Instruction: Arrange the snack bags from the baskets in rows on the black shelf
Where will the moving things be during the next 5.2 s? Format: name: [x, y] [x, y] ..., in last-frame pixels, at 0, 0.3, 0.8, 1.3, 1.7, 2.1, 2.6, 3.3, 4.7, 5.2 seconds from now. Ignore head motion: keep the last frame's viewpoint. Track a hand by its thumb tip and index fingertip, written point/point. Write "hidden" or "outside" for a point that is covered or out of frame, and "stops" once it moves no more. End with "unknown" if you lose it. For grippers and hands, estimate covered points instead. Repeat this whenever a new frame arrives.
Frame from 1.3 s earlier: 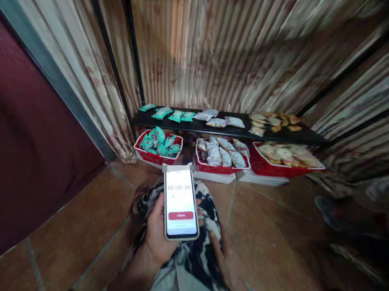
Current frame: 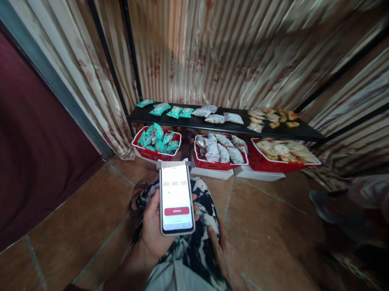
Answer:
smartphone in a pale case: [177, 200] [177, 199] [176, 199] [175, 191] [173, 178] [180, 161] [174, 138] [166, 111] [175, 54] [182, 17]
left hand: [161, 189]/[183, 184] [161, 189]/[184, 185] [161, 190]/[184, 185] [161, 182]/[181, 176] [161, 172]/[178, 166] [169, 156]/[184, 150] [163, 132]/[178, 129] [156, 104]/[171, 104] [166, 45]/[183, 44] [169, 7]/[192, 5]
right hand: [212, 226]/[215, 216] [212, 225]/[215, 216] [211, 225]/[214, 215] [214, 214]/[216, 207] [207, 198]/[210, 191] [205, 193]/[206, 185] [197, 162]/[199, 156] [178, 126]/[180, 124] [183, 72]/[186, 72] [190, 41]/[194, 40]

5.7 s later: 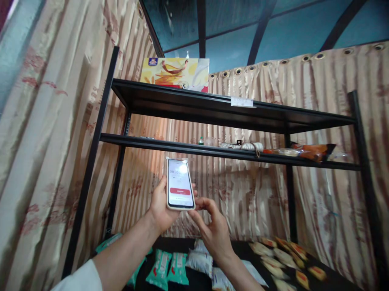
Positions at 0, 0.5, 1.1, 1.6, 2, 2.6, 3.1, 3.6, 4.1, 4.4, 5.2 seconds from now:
smartphone in a pale case: [180, 184] [180, 168] [180, 155] [183, 145] [180, 145] [178, 142] [177, 141] [173, 140] [171, 140] [168, 139] hidden
left hand: [168, 175]/[188, 177] [170, 161]/[188, 162] [170, 148]/[188, 150] [173, 140]/[191, 141] [173, 140]/[187, 140] [171, 137]/[182, 137] [167, 135]/[180, 138] [164, 133]/[177, 140] [159, 133]/[171, 142] [158, 135]/[169, 142] unknown
right hand: [192, 208]/[195, 205] [190, 190]/[193, 186] [189, 173]/[193, 171] [191, 156]/[194, 157] [188, 153]/[191, 154] [185, 145]/[189, 147] [183, 139]/[188, 143] [179, 137]/[185, 141] [176, 138]/[181, 143] [174, 139]/[179, 143] [126, 249]/[129, 241]

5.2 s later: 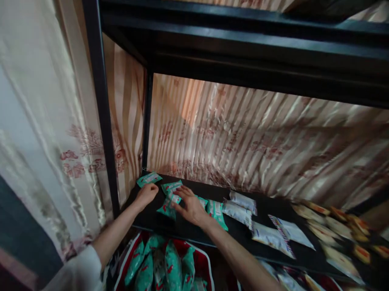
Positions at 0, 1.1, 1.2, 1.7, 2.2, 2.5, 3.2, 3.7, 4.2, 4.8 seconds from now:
green snack bag: [149, 179] [148, 175] [147, 175] [154, 167] [155, 164] [151, 164] stops
green snack bag: [168, 207] [168, 207] [168, 207] [168, 207] [168, 207] [168, 207] [168, 207] [174, 208] [162, 212] [158, 194]
right hand: [173, 203]/[173, 194] [156, 186]/[151, 178] [153, 185]/[149, 178] [162, 171]/[160, 171] [161, 164]/[158, 164] [156, 166]/[155, 167] [185, 204]/[183, 200] [182, 217]/[176, 211] [170, 220]/[168, 208] [161, 201]/[162, 197]

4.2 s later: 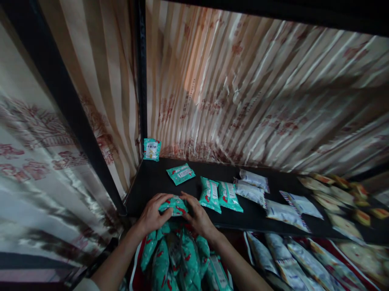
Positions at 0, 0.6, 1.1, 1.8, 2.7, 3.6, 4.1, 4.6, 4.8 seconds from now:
green snack bag: [174, 206] [167, 185] [159, 166] [150, 155] stops
green snack bag: hidden hidden hidden hidden hidden [173, 254] [177, 287] outside outside
left hand: [171, 208]/[174, 196] [162, 186]/[159, 176] [156, 173]/[152, 164] [150, 169]/[150, 163] [163, 191]/[168, 187] [180, 266]/[175, 253] [171, 277]/[173, 260] [167, 279]/[175, 267] [163, 279]/[170, 271]
right hand: [183, 212]/[180, 199] [171, 191]/[170, 185] unknown

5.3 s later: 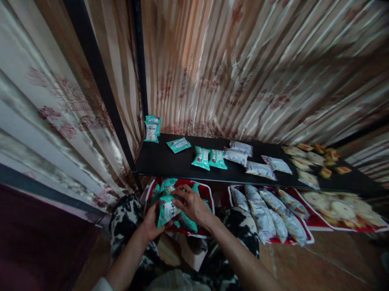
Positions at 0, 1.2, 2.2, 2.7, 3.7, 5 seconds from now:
green snack bag: [168, 210] [164, 180] [153, 137] [150, 134] stops
green snack bag: [202, 158] [202, 158] [202, 158] [202, 158] [203, 157] [188, 173]
right hand: [174, 201]/[169, 194] [170, 183]/[171, 185] [155, 144]/[158, 141] [153, 143]/[156, 140] [206, 169]/[205, 160] [197, 177]/[192, 166]

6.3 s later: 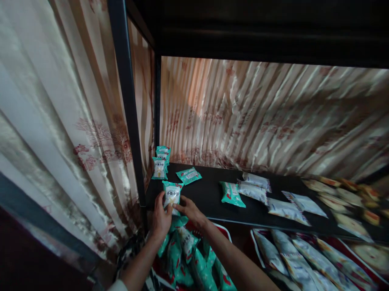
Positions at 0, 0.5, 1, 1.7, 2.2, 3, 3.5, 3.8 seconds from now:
green snack bag: [172, 196] [163, 178] [159, 173] [158, 174] stops
left hand: [168, 204]/[164, 193] [160, 194]/[159, 183] [159, 187]/[157, 178] [159, 188]/[158, 180] [185, 234]/[192, 228] [198, 282]/[202, 266] [196, 281]/[201, 265] [202, 287]/[201, 265]
right hand: [173, 205]/[172, 199] [162, 183]/[164, 177] [160, 179]/[161, 173] [164, 182]/[167, 175] [197, 221]/[193, 216] [211, 289]/[204, 262] [215, 283]/[208, 263] [217, 278]/[210, 270]

